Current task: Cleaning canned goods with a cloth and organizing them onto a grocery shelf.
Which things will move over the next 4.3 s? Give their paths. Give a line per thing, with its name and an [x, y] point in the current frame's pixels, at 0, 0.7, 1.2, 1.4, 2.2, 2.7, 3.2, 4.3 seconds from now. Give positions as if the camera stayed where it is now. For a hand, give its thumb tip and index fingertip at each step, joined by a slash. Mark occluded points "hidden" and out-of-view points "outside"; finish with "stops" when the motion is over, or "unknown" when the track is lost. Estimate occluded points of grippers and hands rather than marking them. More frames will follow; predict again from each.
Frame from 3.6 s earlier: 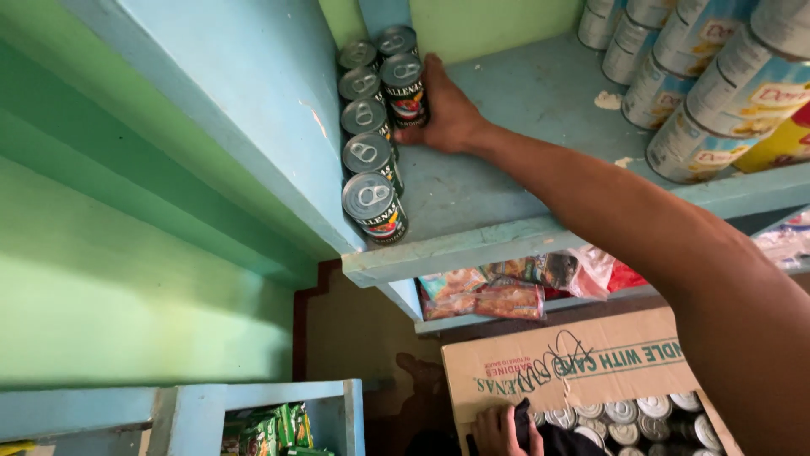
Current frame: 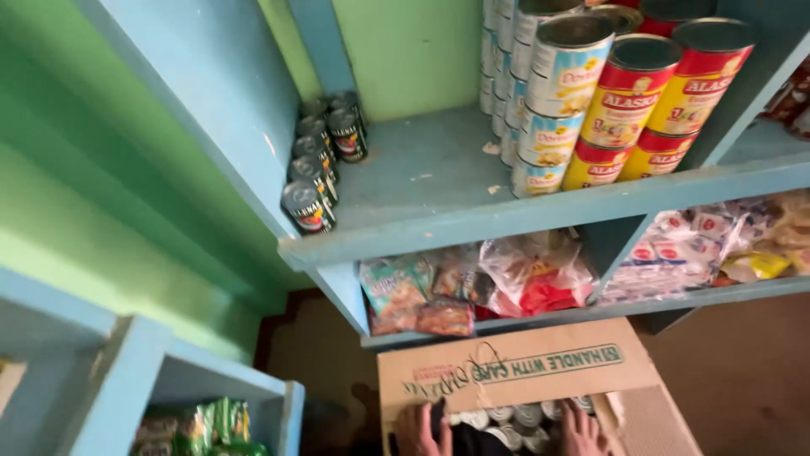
green sardine can: hidden hidden hidden hidden [620, 448] outside outside outside
black cloth: [466, 438] outside [470, 453] outside outside outside outside outside
left hand: [448, 425]/[433, 408] [455, 429]/[441, 410] [444, 422]/[430, 403] [441, 421]/[428, 403] [428, 424]/[414, 410] [415, 421]/[405, 405] [410, 430]/[400, 415] outside
right hand: [551, 438]/[561, 408] outside/[578, 416] outside/[577, 438] outside/[579, 446] outside/[672, 429] outside outside outside

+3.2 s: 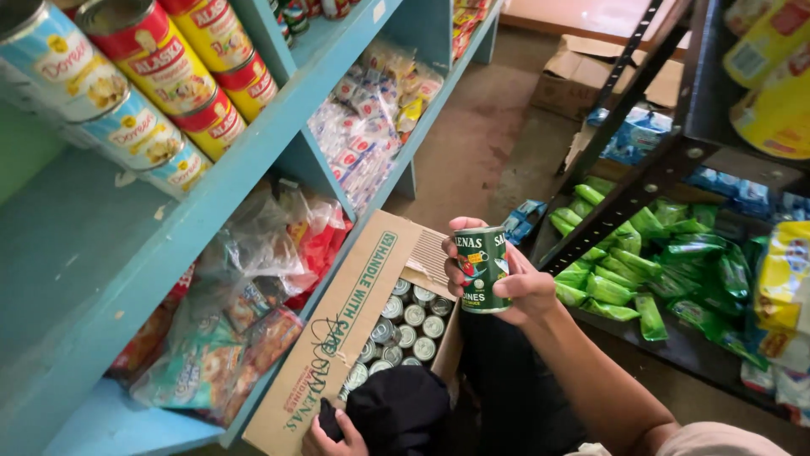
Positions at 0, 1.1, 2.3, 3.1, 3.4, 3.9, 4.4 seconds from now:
green sardine can: [482, 270] [444, 344] [450, 311] [454, 354] [457, 309] [446, 330] [448, 318]
black cloth: [392, 407] [395, 388] [393, 372] [408, 362] [398, 361] [383, 385] [382, 389]
left hand: [337, 413]/[320, 417] [395, 288]/[404, 291] [463, 313]/[457, 304] [382, 295]/[387, 300] [349, 336]/[353, 328] [434, 332]/[434, 324] [453, 343]/[463, 338]
right hand: [501, 287]/[455, 224] [435, 304]/[422, 311] [463, 279]/[451, 273] [451, 304]/[435, 310] [466, 269]/[432, 279] [444, 294]/[433, 300] [452, 286]/[430, 299]

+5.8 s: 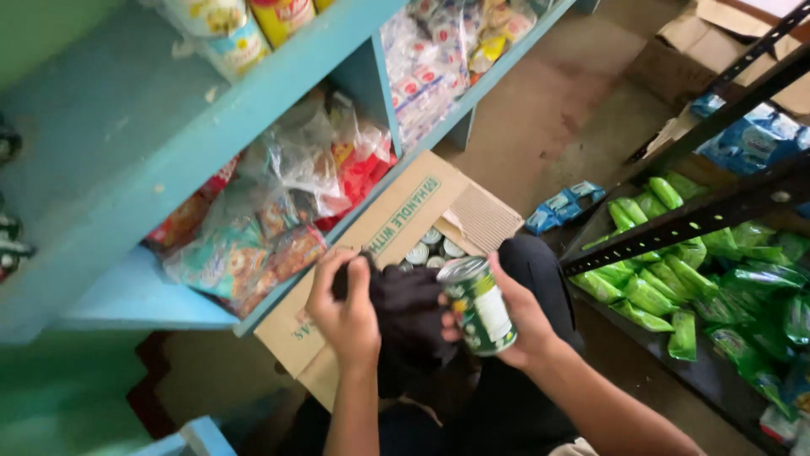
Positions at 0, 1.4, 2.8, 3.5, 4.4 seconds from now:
green sardine can: [478, 307] [463, 289] [477, 322] [477, 329] [464, 329]
black cloth: [405, 317] [382, 346] [373, 346] [371, 336] [389, 351]
left hand: [367, 262]/[364, 255] [500, 313]/[480, 271] [469, 330]/[464, 318] [462, 343]/[459, 331] [478, 356]/[466, 338]
right hand: [498, 250]/[441, 264] [470, 281]/[452, 262] [459, 329]/[467, 301] [459, 345]/[467, 303] [455, 349]/[450, 313]

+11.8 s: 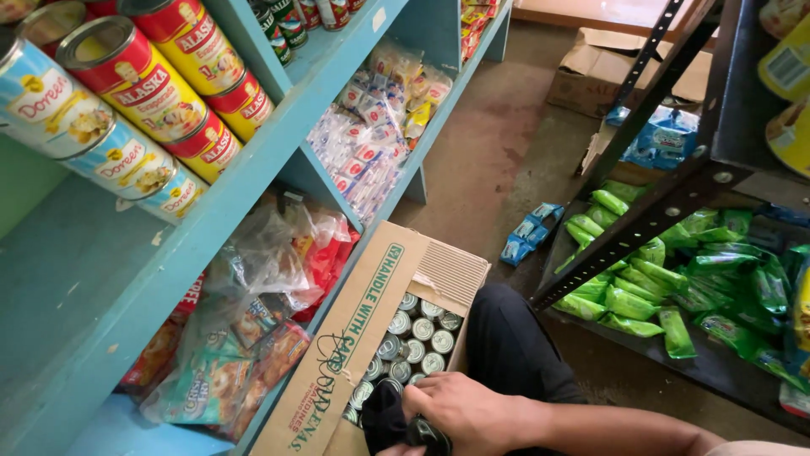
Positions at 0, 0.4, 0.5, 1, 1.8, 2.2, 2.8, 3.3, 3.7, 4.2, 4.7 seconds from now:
green sardine can: [430, 433] [429, 436] [425, 434] [450, 398] [435, 392] [422, 350] [435, 343] [441, 393] [444, 392] [432, 367] [453, 318]
black cloth: hidden hidden [384, 416] [378, 442] [380, 423] [358, 420] [406, 415] [353, 422] [385, 409] [360, 426] [396, 400]
right hand: [436, 440]/[415, 416] [430, 455]/[413, 415] [430, 455]/[414, 415] [459, 422]/[436, 381] [432, 330]/[398, 366] [426, 310]/[405, 337] [436, 325]/[413, 317] [422, 335]/[411, 360] [430, 325]/[411, 369] [427, 324]/[421, 352] [449, 287]/[420, 307]

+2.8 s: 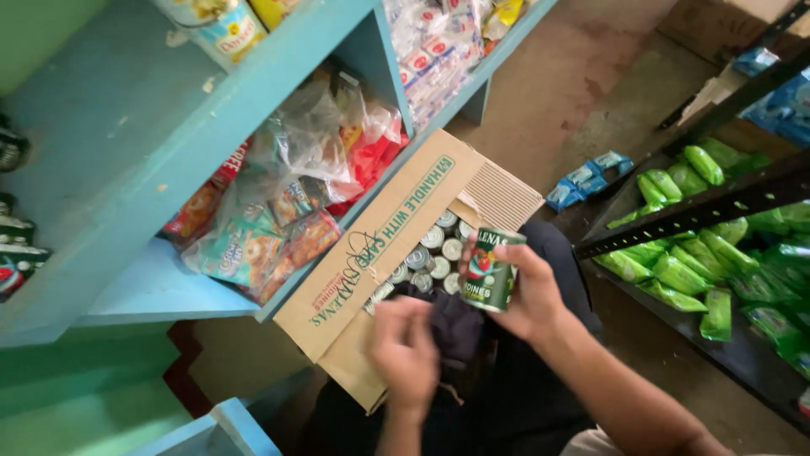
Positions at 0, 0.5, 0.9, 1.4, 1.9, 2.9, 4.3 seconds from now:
green sardine can: [490, 270] [480, 318] [482, 318] [475, 292] [513, 251] [490, 295] [465, 351]
black cloth: [445, 329] [397, 321] [425, 317] [403, 327] [423, 311] [418, 310] [407, 331]
left hand: [419, 306]/[422, 309] [472, 296]/[481, 295] [392, 259]/[397, 265] [509, 326]/[509, 328] [385, 284]/[351, 273] [483, 324]/[478, 310] [346, 312]/[348, 285]
right hand: [499, 252]/[473, 237] [475, 258]/[457, 279] [486, 251]/[452, 288] [481, 248]/[469, 275] [518, 217]/[481, 230] [511, 256]/[484, 269] [465, 356]/[445, 313]

